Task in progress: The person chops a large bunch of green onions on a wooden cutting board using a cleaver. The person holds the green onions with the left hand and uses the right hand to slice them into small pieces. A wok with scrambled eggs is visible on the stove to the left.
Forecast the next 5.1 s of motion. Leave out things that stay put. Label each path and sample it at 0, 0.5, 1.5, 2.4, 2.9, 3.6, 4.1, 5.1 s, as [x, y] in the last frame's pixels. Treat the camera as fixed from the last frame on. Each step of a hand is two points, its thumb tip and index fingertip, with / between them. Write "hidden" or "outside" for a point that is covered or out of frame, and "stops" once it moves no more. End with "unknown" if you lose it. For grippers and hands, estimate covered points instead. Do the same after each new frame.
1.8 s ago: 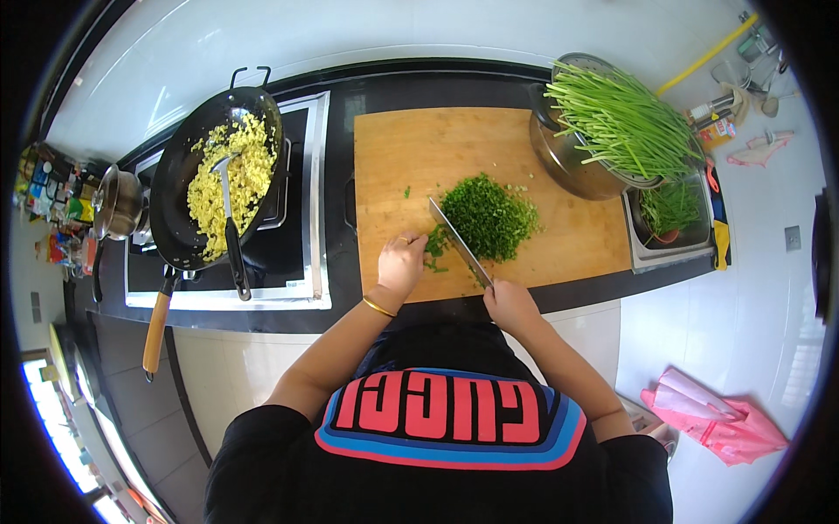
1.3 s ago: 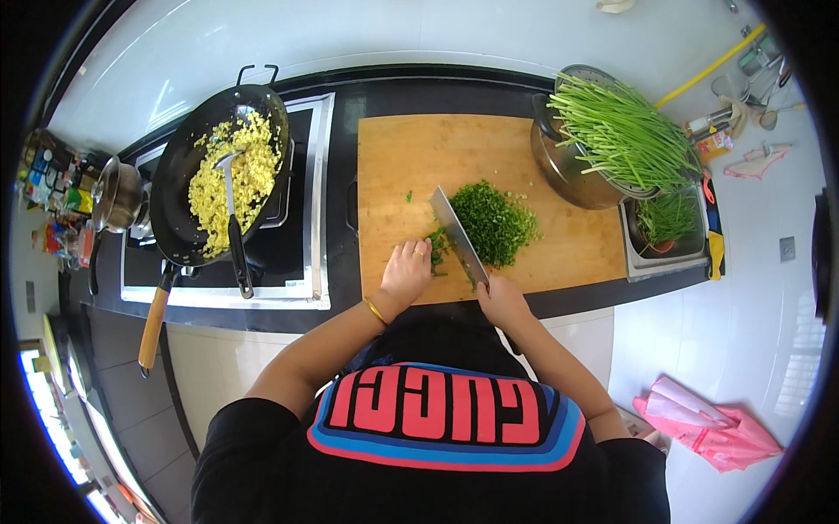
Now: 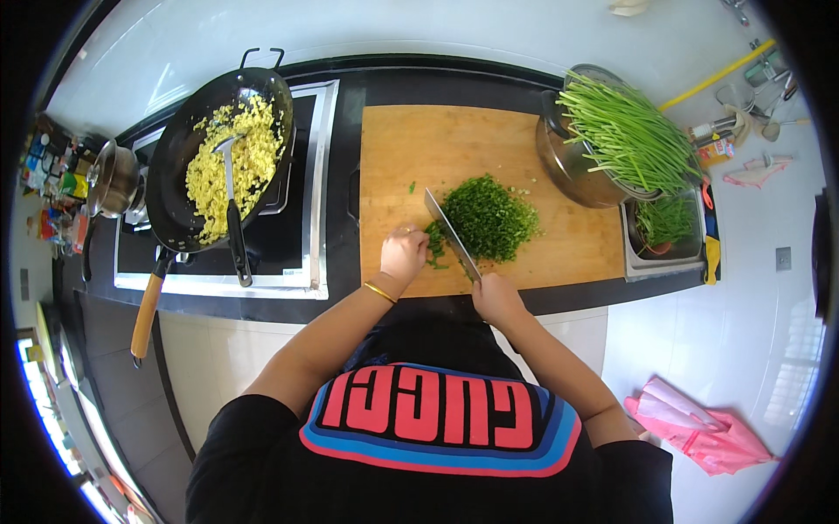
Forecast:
steel cleaver: [452, 234] [451, 238] [454, 215] [441, 233] [446, 238] [445, 230] [444, 239] [439, 233]
right hand: [473, 284]/[482, 293] [477, 288]/[484, 296] [472, 266]/[478, 274] [466, 286]/[475, 291] [472, 289]/[479, 296] [471, 281]/[479, 291] [470, 289]/[479, 298] [468, 284]/[476, 290]

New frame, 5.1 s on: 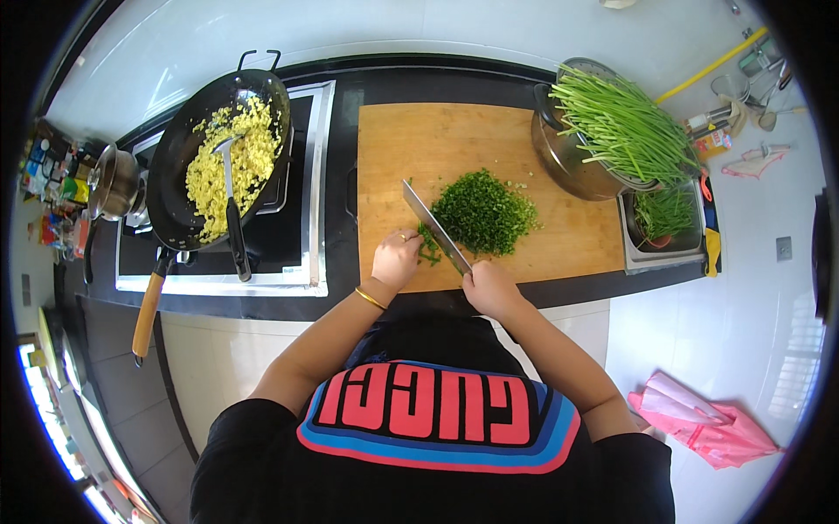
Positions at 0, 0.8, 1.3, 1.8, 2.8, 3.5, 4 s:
steel cleaver: [437, 228] [436, 231] [436, 226] [435, 209] [435, 217] [423, 218] [442, 225]
right hand: [467, 278]/[474, 285] [474, 278]/[482, 283] [473, 266]/[482, 273] [461, 257]/[467, 265] [462, 268]/[470, 277] [446, 266]/[457, 274] [468, 275]/[478, 283]

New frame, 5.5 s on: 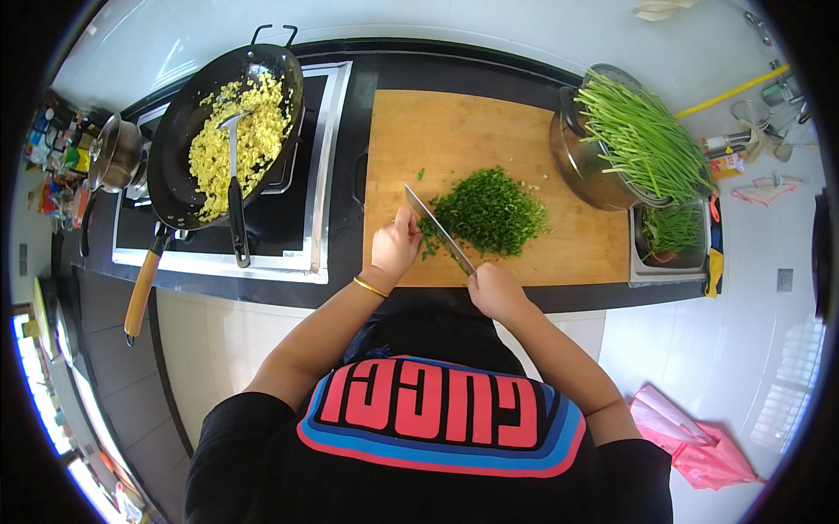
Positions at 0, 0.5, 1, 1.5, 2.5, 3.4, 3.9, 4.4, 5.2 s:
steel cleaver: [440, 229] [442, 209] [433, 232] [451, 219] [444, 224] [457, 224] [449, 228] stops
right hand: [472, 280]/[480, 287] [463, 261]/[471, 269] [466, 281]/[474, 287] [476, 274]/[484, 282] [473, 276]/[482, 285] [480, 279]/[485, 288] [474, 280]/[482, 287] [463, 275]/[471, 281] [470, 278]/[477, 286]

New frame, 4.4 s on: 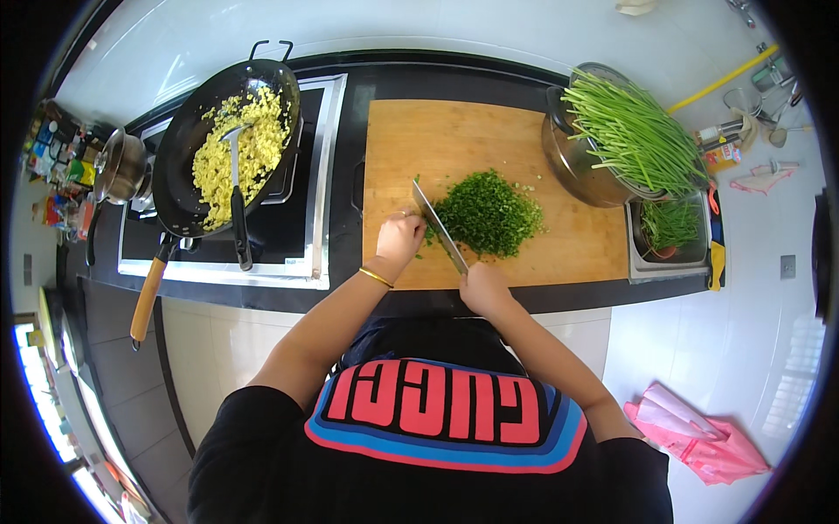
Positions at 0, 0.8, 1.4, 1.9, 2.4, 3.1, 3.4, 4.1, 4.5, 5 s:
steel cleaver: [440, 228] [444, 228] [449, 208] [442, 229] [442, 230] [434, 222] [443, 225] [445, 215] [435, 235] [436, 230]
right hand: [462, 277]/[470, 283] [468, 280]/[476, 287] [463, 258]/[468, 269] [469, 278]/[478, 286] [471, 279]/[478, 289] [459, 271]/[469, 280] [471, 273]/[480, 283] [464, 265]/[473, 273] [465, 282]/[473, 289] [467, 276]/[476, 282]

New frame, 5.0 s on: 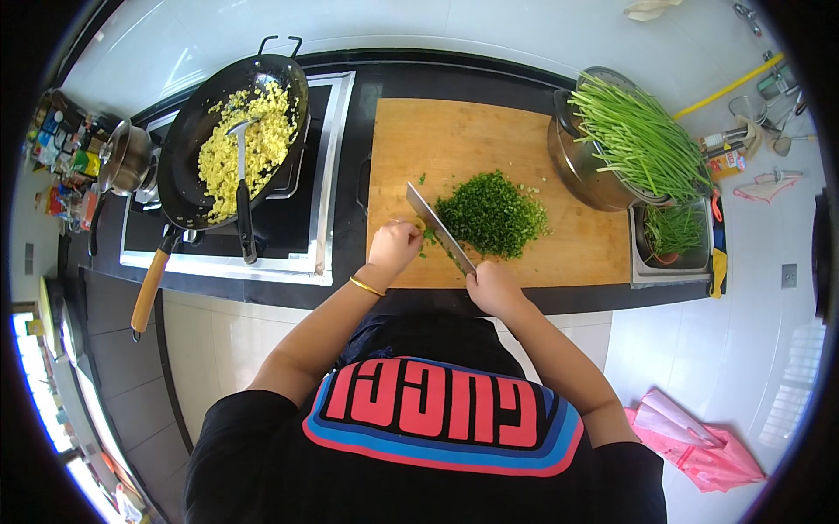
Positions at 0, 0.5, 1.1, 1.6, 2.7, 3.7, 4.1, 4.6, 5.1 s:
steel cleaver: [440, 229] [442, 214] [434, 214] [428, 229] [506, 208] [502, 216] [463, 228] [462, 227] [450, 238]
left hand: [417, 236]/[414, 237] [416, 236]/[414, 238] [417, 238]/[413, 238] [409, 242]/[406, 239] [456, 256]/[450, 254] [455, 292]/[455, 284] [413, 214]/[412, 210] [427, 223]/[425, 220] [415, 231]/[412, 230]
right hand: [470, 276]/[479, 283] [461, 265]/[469, 271] [452, 264]/[460, 272] [456, 278]/[465, 285] [510, 262]/[513, 281] [512, 271]/[516, 287] [486, 278]/[494, 287] [481, 279]/[488, 289] [474, 289]/[482, 297]

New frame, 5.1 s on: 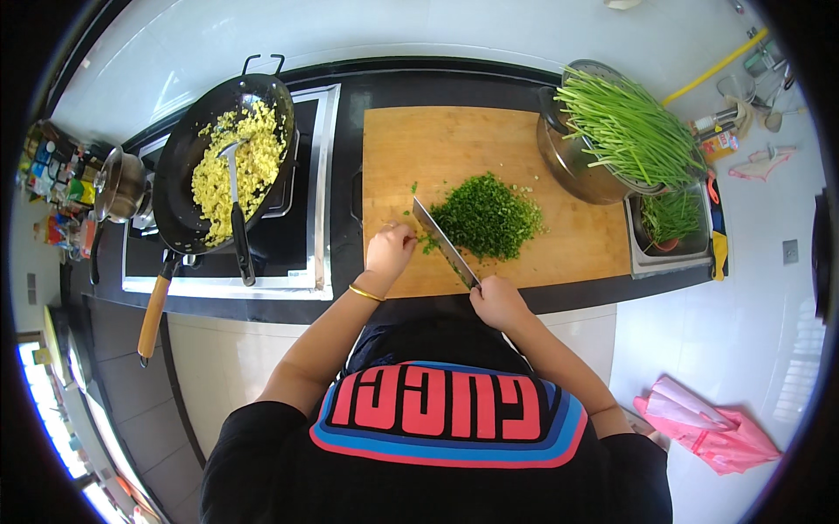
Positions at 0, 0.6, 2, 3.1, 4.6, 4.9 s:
steel cleaver: [446, 244] [440, 243] [506, 214] [424, 243] [446, 245] [443, 231]
left hand: [412, 239]/[408, 238] [407, 246]/[406, 243] [460, 218]/[459, 213] [401, 249]/[396, 248] [417, 245]/[415, 246] [417, 246]/[414, 248]
right hand: [473, 293]/[482, 300] [470, 289]/[478, 298] [516, 269]/[521, 282] [462, 286]/[471, 292] [472, 291]/[482, 298] [469, 280]/[478, 289]

